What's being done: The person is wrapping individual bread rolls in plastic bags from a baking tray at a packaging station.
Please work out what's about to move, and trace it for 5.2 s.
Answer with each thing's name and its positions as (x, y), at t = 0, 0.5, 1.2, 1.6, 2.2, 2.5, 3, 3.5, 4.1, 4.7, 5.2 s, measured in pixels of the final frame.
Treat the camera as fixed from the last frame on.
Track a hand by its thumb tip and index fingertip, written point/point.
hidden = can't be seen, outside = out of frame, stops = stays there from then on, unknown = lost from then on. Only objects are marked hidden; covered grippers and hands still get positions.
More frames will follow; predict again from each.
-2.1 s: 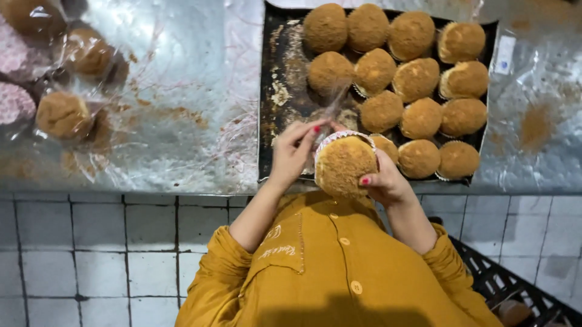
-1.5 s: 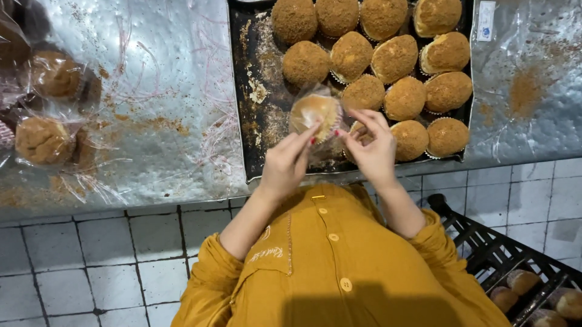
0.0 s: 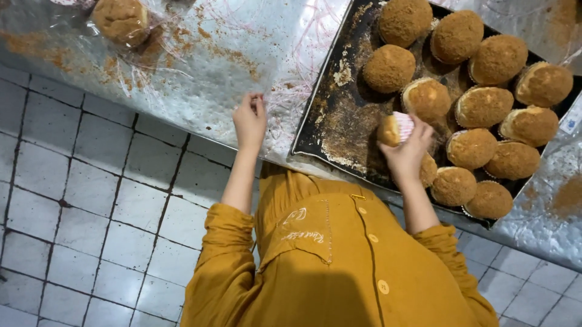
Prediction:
bread roll in paper liner: (397, 129) (358, 153) (369, 120) (298, 102) (279, 29) outside outside stops
bread roll in paper liner: (425, 170) (425, 170) (425, 170) (425, 170) (425, 170) (425, 170) (425, 170) (425, 170) (425, 170) (457, 124) (456, 120)
black baking tray: (436, 104) (436, 104) (436, 104) (436, 104) (402, 105) (456, 113) (495, 61) (452, 65) (447, 122) (468, 114) (468, 114)
stack of clear plastic bags: hidden hidden hidden hidden hidden hidden (437, 157) (419, 185) (270, 58) (295, 80) (298, 80)
clear plastic bag: (264, 80) (344, 112) (360, 118) (275, 92) (265, 28) outside outside stops
left hand: (262, 99)/(262, 97) (334, 121)/(340, 118) (361, 132)/(372, 119) (290, 75)/(296, 72) (408, 168)/(410, 165) (445, 229)/(446, 225) (422, 169)/(443, 149) (403, 197)/(424, 190) (267, 132)/(289, 106) (309, 118)/(314, 105) (346, 104)/(326, 60)
right hand: (384, 144)/(414, 116) (365, 167)/(362, 137) (388, 149)/(400, 128) (421, 155)/(426, 142) (489, 222)/(478, 220) (563, 214)/(546, 212) outside (516, 164)/(519, 151) (525, 211)/(535, 200) (456, 120)/(457, 138) (447, 116)/(450, 125)

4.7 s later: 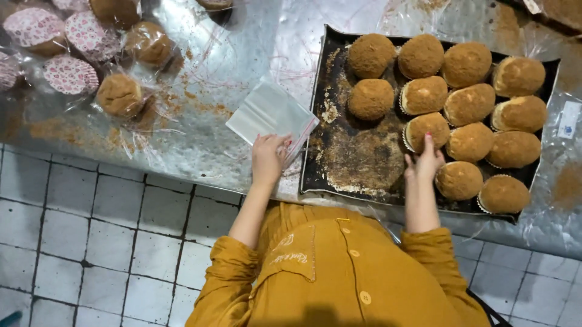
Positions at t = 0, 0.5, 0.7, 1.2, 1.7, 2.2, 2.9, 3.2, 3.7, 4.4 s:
bread roll in paper liner: (426, 133) (423, 129) (425, 139) (393, 182) (465, 154) (346, 158) (342, 186) (357, 162) (360, 129) hidden
clear plastic bag: hidden (322, 124) (322, 118) (382, 130) (367, 132) (289, 141) (363, 120) (362, 124) (348, 139) hidden
left hand: (288, 150)/(290, 137) (313, 133)/(289, 98) (317, 118)/(316, 110) (371, 135)/(381, 126) (334, 156)/(347, 161) (292, 154)/(280, 145) (331, 156)/(330, 146) (340, 167)/(350, 159) (325, 139)/(331, 122) (296, 155)/(297, 117)
right hand: (429, 129)/(437, 144) (418, 126)/(426, 134) (420, 138)/(420, 138) (374, 211)/(376, 172) (451, 170)/(445, 143) (344, 168)/(344, 152) (347, 205)/(356, 166) (359, 178)/(372, 147) (380, 157)/(371, 145) (374, 92)/(382, 97)

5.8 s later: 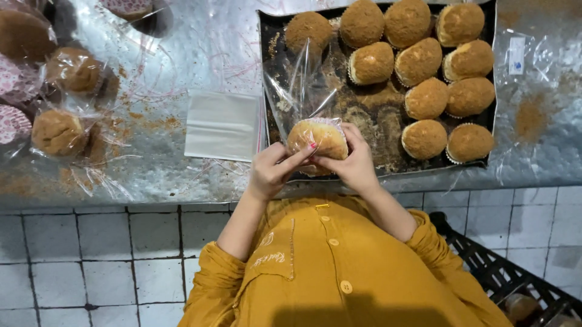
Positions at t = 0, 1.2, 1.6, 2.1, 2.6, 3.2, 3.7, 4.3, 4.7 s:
bread roll in paper liner: (371, 63) (367, 64) (356, 82) (341, 135) (296, 168) (329, 133) (305, 135) hidden hidden
clear plastic bag: hidden hidden hidden (249, 135) (275, 114) (317, 95) (295, 130) hidden hidden
left hand: (304, 158)/(308, 148) (228, 125)/(210, 104) (260, 145)/(247, 126) (246, 134)/(243, 132) (268, 139)/(276, 133) (301, 131)/(309, 125) (272, 113)/(270, 113) (190, 82)/(195, 76) (260, 96)/(264, 89)
right hand: (314, 164)/(327, 129) (379, 56)/(384, 65) (359, 73)/(365, 78) (363, 132)/(339, 119) (306, 182)/(291, 153) (336, 154)/(345, 116) (366, 129)/(361, 120) (437, 89)/(411, 100) (448, 88)/(420, 102)

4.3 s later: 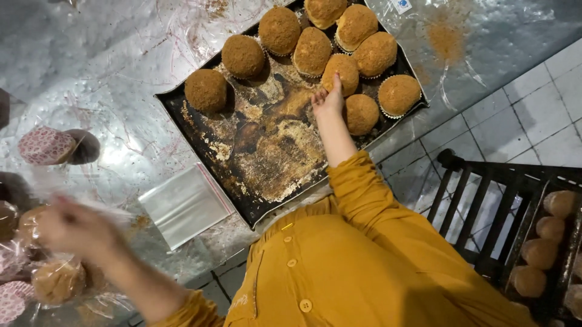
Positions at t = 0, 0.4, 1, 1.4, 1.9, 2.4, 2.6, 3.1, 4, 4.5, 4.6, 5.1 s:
bread roll in paper liner: (340, 74) (336, 82) (291, 174) (300, 154) (288, 155) hidden hidden hidden hidden hidden hidden hidden
bread roll in paper liner: (360, 114) (360, 114) (360, 114) (360, 114) (360, 114) (339, 127) (322, 137) (312, 162) (299, 150) (261, 167) (184, 172) outside
clear plastic bag: hidden (191, 164) (266, 142) (280, 122) (272, 158) hidden hidden hidden hidden hidden hidden hidden
clear plastic bag: hidden hidden hidden hidden hidden hidden hidden (272, 137) (298, 150) (247, 168) (171, 171) outside
left hand: (120, 193)/(122, 185) (186, 168)/(186, 161) (269, 159)/(271, 146) (281, 172)/(282, 169) (237, 152)/(244, 160) (36, 201)/(26, 211) (182, 158)/(183, 152) (286, 147)/(290, 137) (277, 159)/(283, 147) (184, 162)/(190, 166) (96, 175)/(119, 185) (223, 191)/(195, 183)
right hand: (340, 71)/(331, 88) (337, 71)/(331, 90) (304, 186)/(288, 163) (295, 180)/(306, 150) (325, 132)/(328, 126) (339, 123)/(362, 117) (319, 134)/(336, 130) (314, 160)/(307, 148) (313, 148)/(314, 136) (322, 127)/(316, 120) (325, 115)/(322, 107) (318, 53)/(330, 57)

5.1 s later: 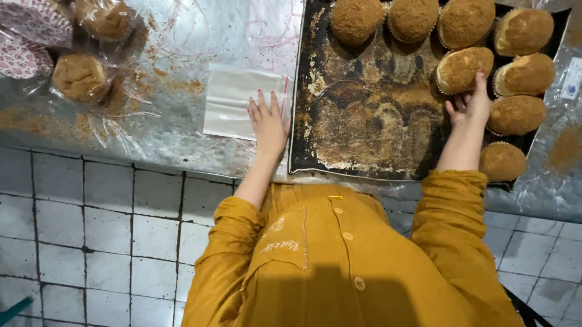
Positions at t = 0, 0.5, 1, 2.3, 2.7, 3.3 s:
bread roll in paper liner: (464, 70) (433, 91) (329, 156) (305, 114) hidden hidden
bread roll in paper liner: (356, 19) (356, 19) (356, 19) (356, 19) (356, 14) (363, 53)
clear plastic bag: hidden (272, 103) (326, 105) (290, 106) hidden hidden
left hand: (288, 119)/(272, 92) (272, 114)/(270, 107) (308, 124)/(316, 116) (247, 74)/(253, 75) unknown
right hand: (482, 69)/(475, 81) (442, 90)/(437, 83) (344, 166)/(324, 129) (379, 106)/(374, 102) (375, 12)/(372, 25) (368, 29)/(375, 35)

